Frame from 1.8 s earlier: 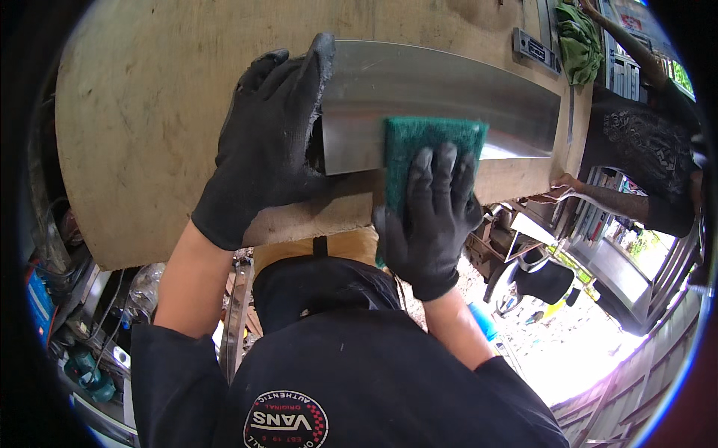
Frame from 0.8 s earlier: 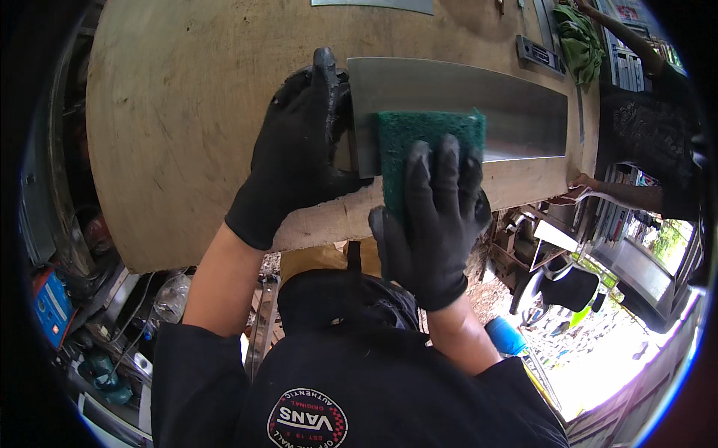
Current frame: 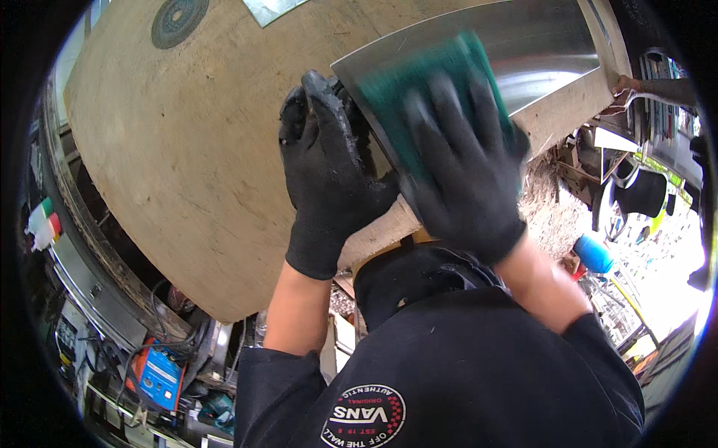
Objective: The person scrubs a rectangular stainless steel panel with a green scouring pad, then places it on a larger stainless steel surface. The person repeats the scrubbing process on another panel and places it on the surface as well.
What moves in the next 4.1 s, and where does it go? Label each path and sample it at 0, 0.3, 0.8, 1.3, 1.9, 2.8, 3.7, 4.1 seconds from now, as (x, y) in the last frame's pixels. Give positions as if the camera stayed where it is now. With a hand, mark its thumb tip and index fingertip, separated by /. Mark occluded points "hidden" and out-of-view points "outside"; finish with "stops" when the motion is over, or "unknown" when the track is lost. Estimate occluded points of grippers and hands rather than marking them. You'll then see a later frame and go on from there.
rectangular stainless steel panel: (494, 58) (523, 62) (480, 62) (477, 82) (495, 65) (500, 79) (523, 81) (442, 93)
green scouring pad: (426, 95) (395, 57) (449, 130) (461, 170) (446, 146) (430, 129) (393, 55) (444, 188)
left hand: (404, 152)/(320, 71) (397, 158)/(319, 75) (408, 156)/(323, 68) (394, 155)/(317, 62) (400, 138)/(296, 64) (399, 158)/(303, 90) (391, 161)/(343, 75) (379, 168)/(292, 74)
right hand: (412, 170)/(415, 109) (383, 112)/(378, 39) (417, 185)/(425, 128) (430, 221)/(436, 171) (416, 210)/(421, 151) (402, 200)/(400, 134) (353, 116)/(364, 51) (411, 238)/(412, 200)

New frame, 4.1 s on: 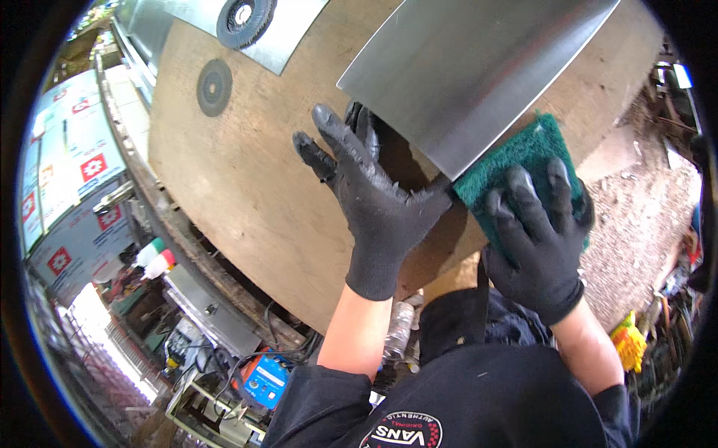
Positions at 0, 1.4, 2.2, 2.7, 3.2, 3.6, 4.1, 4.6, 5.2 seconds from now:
rectangular stainless steel panel: (477, 67) outside hidden (696, 216) (697, 159) hidden hidden hidden hidden
green scouring pad: (518, 177) (399, 260) (359, 229) stops
left hand: (448, 170)/(312, 110) (443, 27)/outside unknown
right hand: (500, 241)/(490, 197) (368, 297)/(347, 272) (573, 387)/(606, 374) (704, 227)/(696, 218) (701, 169)/(700, 175) unknown

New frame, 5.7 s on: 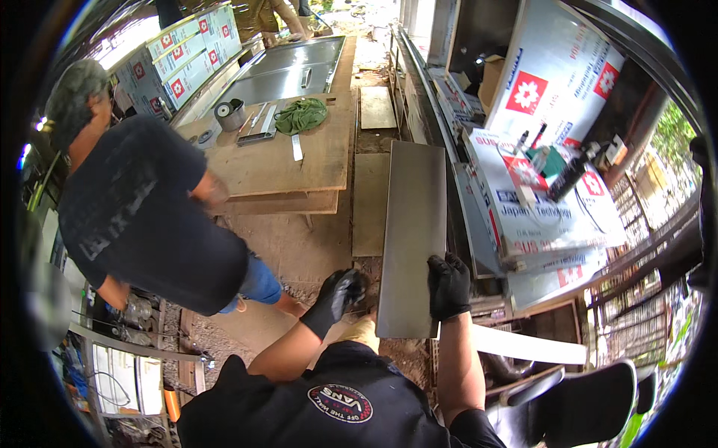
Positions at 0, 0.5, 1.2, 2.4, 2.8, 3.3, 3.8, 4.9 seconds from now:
rectangular stainless steel panel: (412, 235) (401, 135) (377, 82) (327, 68) (326, 78) (327, 89) (326, 84) (327, 78)
left hand: (350, 272)/(354, 272) (373, 182)/(379, 182) (379, 88)/(368, 85) (332, 82)/(322, 90) (330, 100)/(324, 102) (328, 102)/(323, 104) (334, 95)/(308, 91) (342, 78)/(324, 75)
right hand: (432, 260)/(431, 257) (417, 154)/(416, 155) (387, 105)/(381, 102) (338, 64)/(332, 66) (334, 75)/(329, 78) (338, 69)/(342, 72) (332, 82)/(313, 81) (343, 60)/(338, 60)

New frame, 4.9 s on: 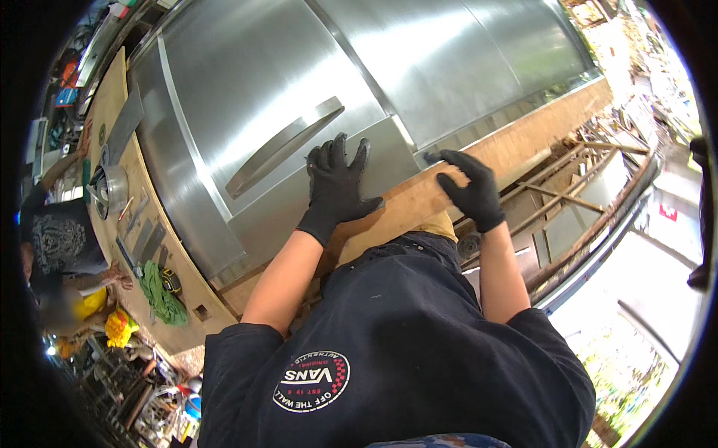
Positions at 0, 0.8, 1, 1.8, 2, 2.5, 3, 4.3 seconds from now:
rectangular stainless steel panel: (314, 196) (305, 201) (307, 211) (318, 198) (318, 198) (333, 193) (323, 199) (326, 193)
left hand: (375, 202)/(362, 143) (364, 211)/(337, 148) (366, 213)/(340, 153) (440, 168)/(427, 120) (465, 177)/(450, 130) (291, 210)/(267, 194) (298, 221)/(266, 198) (263, 229)/(249, 236)
right hand: (440, 175)/(440, 155) (486, 99)/(483, 90) (481, 105)/(478, 96) (477, 104)/(474, 98) (475, 97)/(471, 90) (398, 146)/(387, 122) (392, 152)/(385, 125) (411, 143)/(421, 116)

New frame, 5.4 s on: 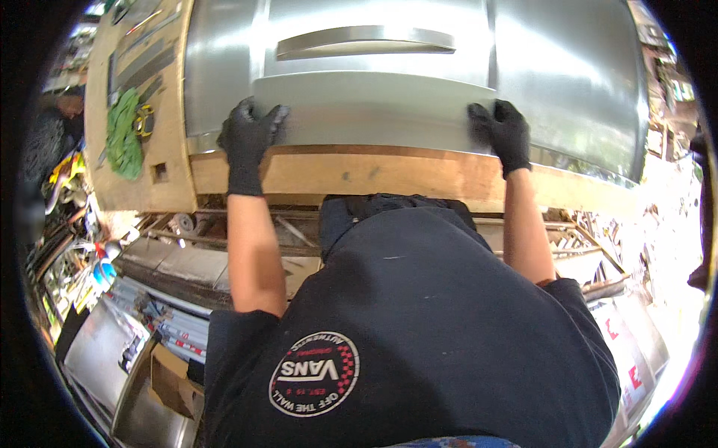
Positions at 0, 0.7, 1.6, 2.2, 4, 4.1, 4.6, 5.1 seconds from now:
rectangular stainless steel panel: (376, 110) (370, 106) (378, 121) (377, 168) (182, 143) (154, 173) (111, 193) (79, 191)
left hand: (283, 108)/(249, 103) (276, 119)/(256, 108) (275, 159)/(270, 129) (281, 174)/(266, 157) (132, 226)/(105, 219) (121, 237)/(104, 232) (86, 259)/(78, 256) (56, 259)/(51, 261)
right hand: (471, 106)/(486, 109) (465, 109)/(481, 113) (479, 164)/(488, 128) (482, 187)/(492, 148) (276, 57)/(312, 6) (189, 103)/(211, 33) (126, 135)/(128, 84) unknown

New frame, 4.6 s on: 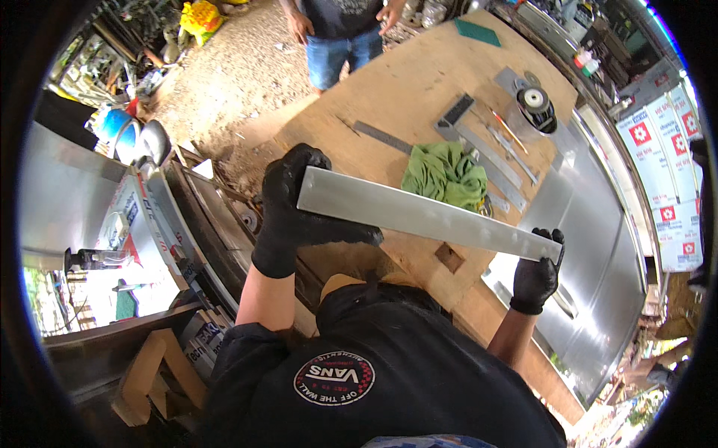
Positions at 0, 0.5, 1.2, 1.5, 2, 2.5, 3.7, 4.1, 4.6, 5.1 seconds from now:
rectangular stainless steel panel: (438, 220) (416, 140) (238, 71) (269, 62) (270, 31) (263, 17) (441, 42) (450, 34) stops
green scouring pad: (478, 32) (478, 32) (478, 32) (478, 32) (478, 32) (478, 32) (478, 32) (477, 33) (483, 36) (489, 21)
left hand: (358, 220)/(311, 175) (303, 112)/(274, 82) (193, 90)/(174, 64) (216, 72)/(196, 49) (219, 39)/(217, 35) (248, 25)/(250, 24) (477, 83)/(474, 87) (473, 67)/(490, 66) (488, 63)/(500, 66) (499, 43)/(506, 48)
right hand: (548, 262)/(557, 230) (240, 44)/outside (419, 40)/(439, 14) (326, 33)/outside (155, 22)/outside (283, 40)/(308, 23) (437, 128)/(425, 153) (429, 124)/(429, 143) (437, 94)/(447, 96) (427, 51)/(437, 53)

